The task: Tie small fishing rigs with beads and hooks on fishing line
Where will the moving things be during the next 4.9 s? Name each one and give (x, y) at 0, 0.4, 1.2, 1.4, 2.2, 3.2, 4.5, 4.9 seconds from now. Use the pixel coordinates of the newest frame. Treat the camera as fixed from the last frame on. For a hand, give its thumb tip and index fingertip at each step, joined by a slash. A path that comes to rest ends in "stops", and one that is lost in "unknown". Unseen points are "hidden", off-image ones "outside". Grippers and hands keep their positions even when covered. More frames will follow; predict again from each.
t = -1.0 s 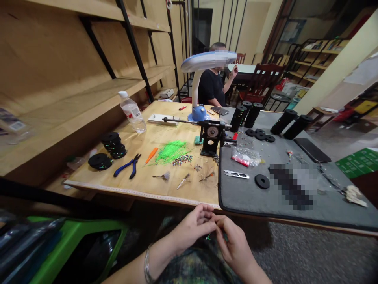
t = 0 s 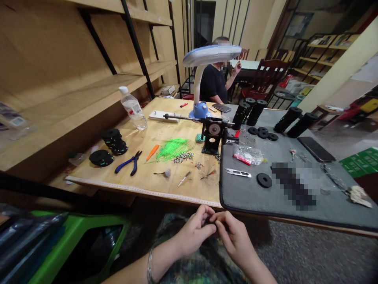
black foam spool wound with a green-beaded rig: (213, 225) (214, 227) (207, 216) (205, 216) (203, 213) (196, 201) (195, 210) (194, 211)
left hand: (215, 229)/(215, 220) (215, 227)/(216, 220) (208, 215)/(206, 213) (206, 213)/(204, 212) (201, 209)/(201, 209) (195, 201)/(195, 200) (198, 209)/(198, 203) (198, 210)/(198, 204)
right hand: (217, 221)/(214, 226) (217, 221)/(216, 228) (230, 190)/(229, 189) (227, 179)/(225, 180) (212, 160)/(210, 161) (216, 175)/(217, 178) (204, 207)/(202, 210) (203, 209)/(201, 210)

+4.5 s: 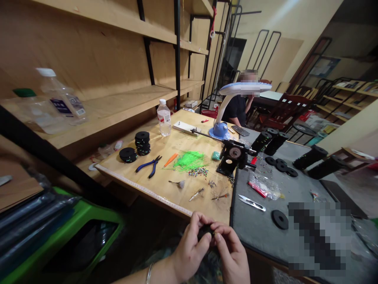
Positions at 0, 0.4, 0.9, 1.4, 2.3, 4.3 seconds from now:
black foam spool wound with a green-beaded rig: (206, 234) (206, 234) (206, 234) (207, 235) (207, 235) (124, 147)
left hand: (209, 233)/(210, 227) (209, 234)/(210, 227) (209, 237)/(210, 228) (209, 238)/(211, 228) (211, 227)/(210, 228) (133, 149)/(128, 142)
right hand: (217, 234)/(214, 235) (216, 235)/(212, 235) (214, 236)/(212, 238) (217, 230)/(214, 230) (213, 240)/(209, 241) unknown

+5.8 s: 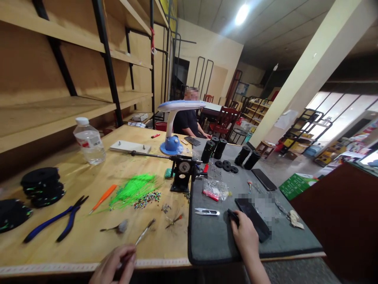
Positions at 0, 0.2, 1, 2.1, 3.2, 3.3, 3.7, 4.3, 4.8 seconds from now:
empty black foam spool: (233, 217) (232, 230) (189, 270) (233, 236) (237, 229) (237, 229) (237, 229) hidden hidden
right hand: (232, 216)/(232, 213) (231, 228)/(229, 224) (191, 267)/(181, 266) (232, 233)/(229, 224) outside outside outside outside (171, 281)/(166, 269)

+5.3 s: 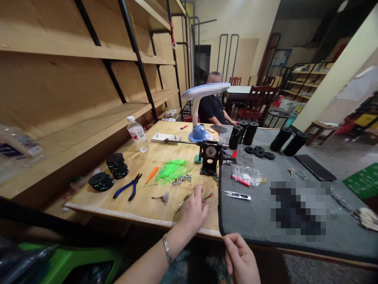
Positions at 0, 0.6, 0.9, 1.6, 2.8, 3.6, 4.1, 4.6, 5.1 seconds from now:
bunch of orange line stoppers on wire loops: (208, 196) (211, 231) (201, 253) (196, 258) (195, 251) (194, 249) (195, 249) (196, 251) (198, 256)
left hand: (206, 203)/(204, 187) (219, 234)/(215, 230) (210, 253)/(203, 253) (207, 260)/(201, 264) (203, 252)/(199, 257) (202, 248)/(198, 256) (205, 250)/(199, 257) (203, 253)/(199, 259) (203, 259)/(201, 265)
right hand: (226, 236)/(222, 245) (231, 236)/(227, 241) (213, 247)/(211, 255) (203, 256)/(205, 269) (204, 253)/(205, 266) (204, 259)/(209, 276) (201, 261)/(207, 275) (201, 255)/(206, 270) (204, 254)/(205, 261)

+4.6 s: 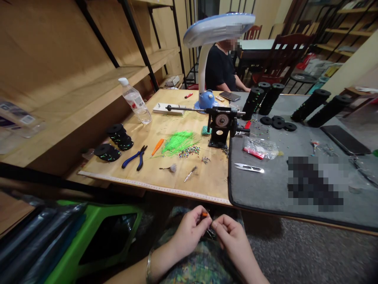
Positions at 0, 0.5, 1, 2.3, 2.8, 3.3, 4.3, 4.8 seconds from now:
bunch of orange line stoppers on wire loops: (206, 215) (208, 219) (209, 222) (193, 209) (200, 219) (199, 213) (215, 177) (221, 163)
slim bunch of silvery rig beads on wire: (191, 174) (191, 174) (191, 174) (191, 174) (191, 174) (191, 174) (191, 174) (193, 191)
left hand: (213, 218)/(209, 222) (213, 223)/(211, 227) (214, 225)/(212, 229) (201, 211)/(201, 212) (213, 219)/(215, 219) (212, 213)/(209, 221) (232, 179)/(226, 156) (193, 172)/(196, 165)
right hand: (211, 220)/(216, 231) (214, 219)/(214, 223) (218, 215)/(219, 221) (219, 229)/(223, 235) (219, 225)/(223, 234) (227, 218)/(225, 202) (228, 215)/(227, 222) (224, 215)/(224, 222)

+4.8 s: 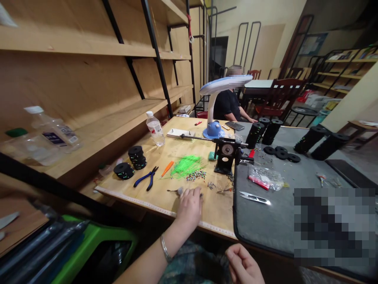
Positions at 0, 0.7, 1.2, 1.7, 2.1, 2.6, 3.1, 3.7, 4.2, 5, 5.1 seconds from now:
slim bunch of silvery rig beads on wire: (197, 218) (201, 260) (208, 257) (209, 253) (208, 253) (206, 253) (207, 253) (207, 251) (206, 252) (208, 261) (207, 262)
left hand: (199, 198)/(202, 190) (213, 248)/(207, 246) (217, 256)/(209, 256) (215, 252)/(209, 255) (212, 248)/(206, 252) (210, 247)/(206, 252) (210, 248)/(206, 252) (207, 249)/(207, 252) (207, 252)/(208, 257) (214, 273)/(213, 259) (216, 278)/(214, 258)
right hand: (228, 249)/(228, 260) (217, 244)/(216, 253) (213, 249)/(211, 255) (213, 247)/(213, 259) (211, 250)/(211, 262) (207, 255)/(213, 273) (208, 253)/(214, 272) (208, 253)/(214, 270) (212, 250)/(212, 257) (218, 247)/(220, 257) (218, 248)/(220, 259)

